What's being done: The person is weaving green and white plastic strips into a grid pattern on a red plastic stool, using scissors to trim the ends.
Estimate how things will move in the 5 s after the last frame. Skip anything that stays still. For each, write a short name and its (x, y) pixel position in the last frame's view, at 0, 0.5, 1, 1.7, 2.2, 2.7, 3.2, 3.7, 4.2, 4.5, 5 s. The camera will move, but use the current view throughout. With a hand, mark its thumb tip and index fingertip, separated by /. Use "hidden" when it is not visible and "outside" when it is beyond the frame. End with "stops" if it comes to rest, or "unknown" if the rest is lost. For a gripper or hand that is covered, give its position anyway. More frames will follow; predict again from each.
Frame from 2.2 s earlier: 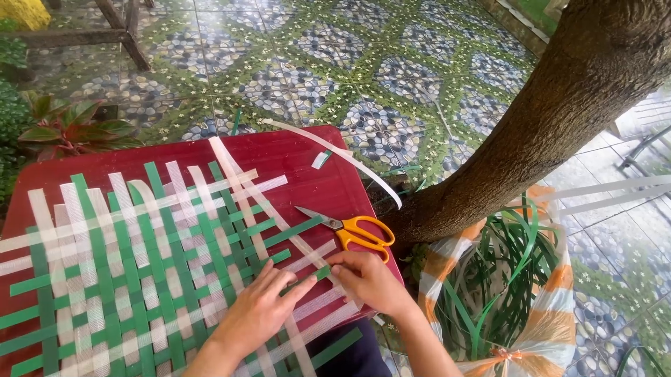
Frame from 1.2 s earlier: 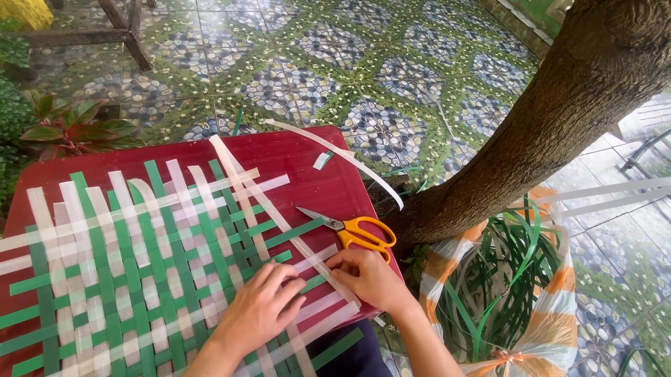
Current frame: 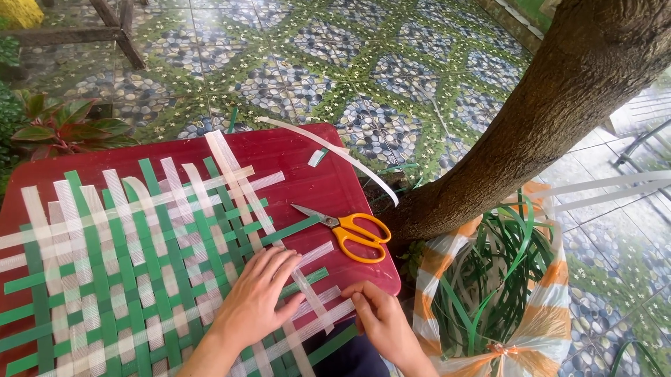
left hand: (306, 295)/(302, 256) (307, 293)/(296, 245) (307, 294)/(291, 242) (304, 288)/(289, 245) (299, 285)/(291, 260) (297, 286)/(295, 268) (295, 283)/(294, 270) (293, 281)/(295, 268) (294, 281)/(295, 269) (316, 309)/(297, 268) (320, 328)/(297, 266)
right hand: (356, 292)/(344, 299) (348, 314)/(334, 312) (337, 317)/(325, 330) (336, 318)/(327, 330) (333, 321)/(333, 319) (324, 325)/(325, 321) (348, 312)/(333, 303) (347, 271)/(342, 269) (352, 306)/(344, 303) (337, 318)/(341, 305) (350, 298)/(365, 287)

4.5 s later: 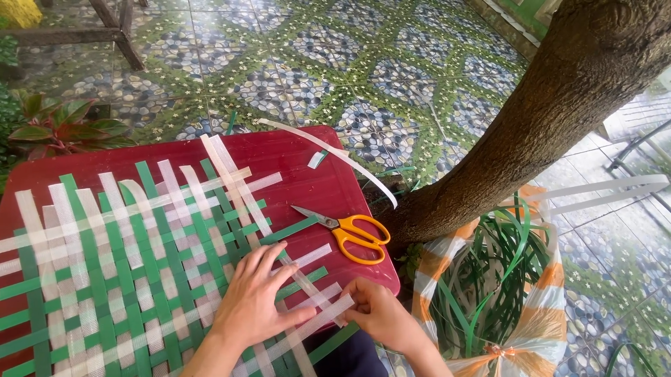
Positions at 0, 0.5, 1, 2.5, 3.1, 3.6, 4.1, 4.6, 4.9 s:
left hand: (316, 309)/(297, 269) (320, 328)/(298, 267) (319, 328)/(297, 267) (313, 301)/(292, 263) (304, 291)/(288, 253) (305, 290)/(276, 231) (304, 290)/(271, 229) stops
right hand: (337, 319)/(341, 306) (350, 299)/(365, 288) (350, 288)/(361, 282) (340, 327)/(348, 323) (328, 281)/(339, 280) (286, 238)/(293, 244) (270, 224)/(276, 231) (273, 232)/(275, 235) (272, 227)/(276, 228)

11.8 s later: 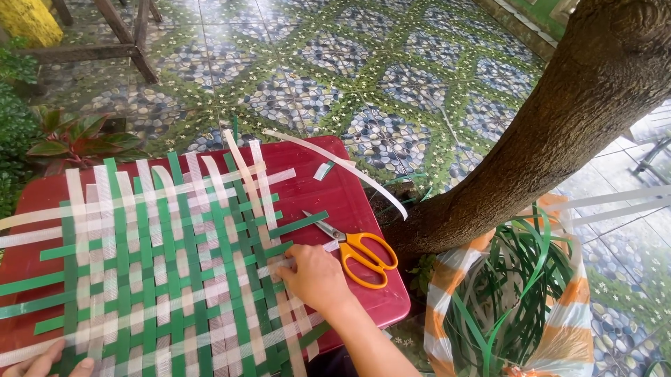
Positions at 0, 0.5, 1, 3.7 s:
green and white woven mat: (176, 271) (177, 272) (177, 270) (161, 250)
white plastic strip: (276, 241) (278, 243) (277, 243) (268, 228)
left hand: (88, 352)/(56, 343) (92, 349)/(57, 341) (105, 350)/(62, 340) outside/(158, 362)
right hand: (276, 271)/(290, 257) (271, 207)/(277, 217) (270, 205)/(273, 208) (250, 343)/(242, 297)

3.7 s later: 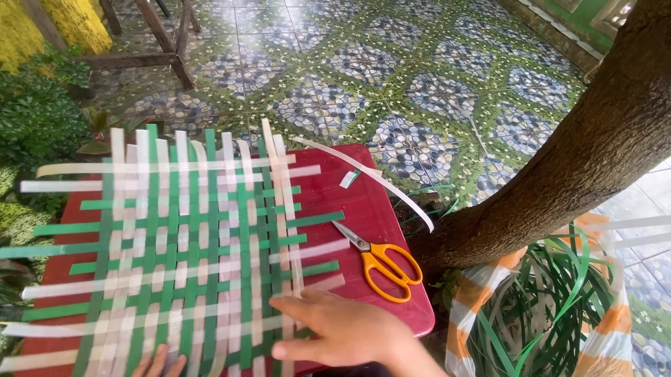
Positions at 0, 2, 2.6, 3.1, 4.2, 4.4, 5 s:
green and white woven mat: (191, 248) (210, 266) (210, 271) (207, 268) stops
white plastic strip: (292, 232) (308, 250) stops
left hand: outside/(181, 357) (105, 311)/(108, 361) (132, 285)/(114, 282) (107, 290)/(110, 294) (107, 294)/(112, 300) (111, 299)/(111, 297) (114, 301)/(112, 297)
right hand: (275, 346)/(267, 299) (376, 250)/(350, 249) (325, 235)/(321, 244) (320, 237)/(316, 243) (310, 244)/(311, 246) (324, 239)/(316, 241) (319, 247)/(316, 247)

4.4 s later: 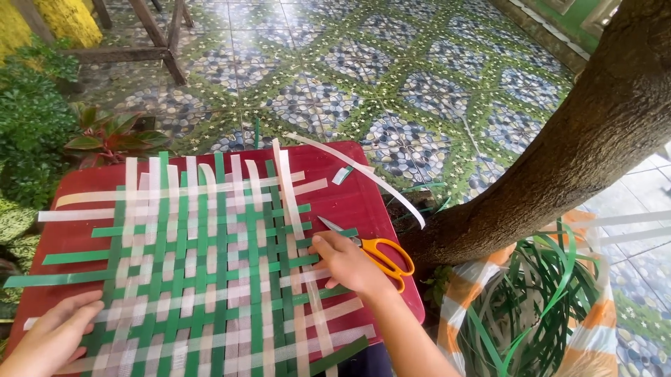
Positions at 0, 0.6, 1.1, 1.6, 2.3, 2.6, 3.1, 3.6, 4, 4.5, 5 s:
green and white woven mat: (198, 268) (198, 264) (198, 264) (198, 265) (197, 265) (196, 265) (196, 265) (198, 265) (196, 265) (199, 268) (184, 259)
white plastic strip: (303, 256) (303, 252) (304, 251) (303, 253) (303, 252) (304, 253) (306, 255) (305, 255) (305, 255) (302, 247) (284, 249)
curved white plastic strip: (363, 170) (363, 170) (363, 170) (363, 170) (363, 170) (363, 170) (363, 170) (363, 170) (363, 170) (360, 168) (412, 116)
left hand: (100, 297)/(101, 295) (103, 299)/(101, 296) (103, 299)/(101, 295) (103, 301)/(99, 296) (100, 298)/(100, 296) (105, 299)/(99, 298) (104, 299)/(98, 297) (104, 300)/(101, 297) (129, 306)/(96, 301) (209, 328)/(184, 284) outside/(185, 304)
right hand: (317, 237)/(310, 239) (312, 245)/(309, 245) (312, 253)/(308, 247) (313, 267)/(326, 274) (299, 233)/(309, 250) (300, 235)/(303, 243) (300, 231)/(304, 241) (302, 231)/(306, 239) (314, 214)/(306, 216) (392, 205)/(393, 197) (408, 174)/(405, 195)

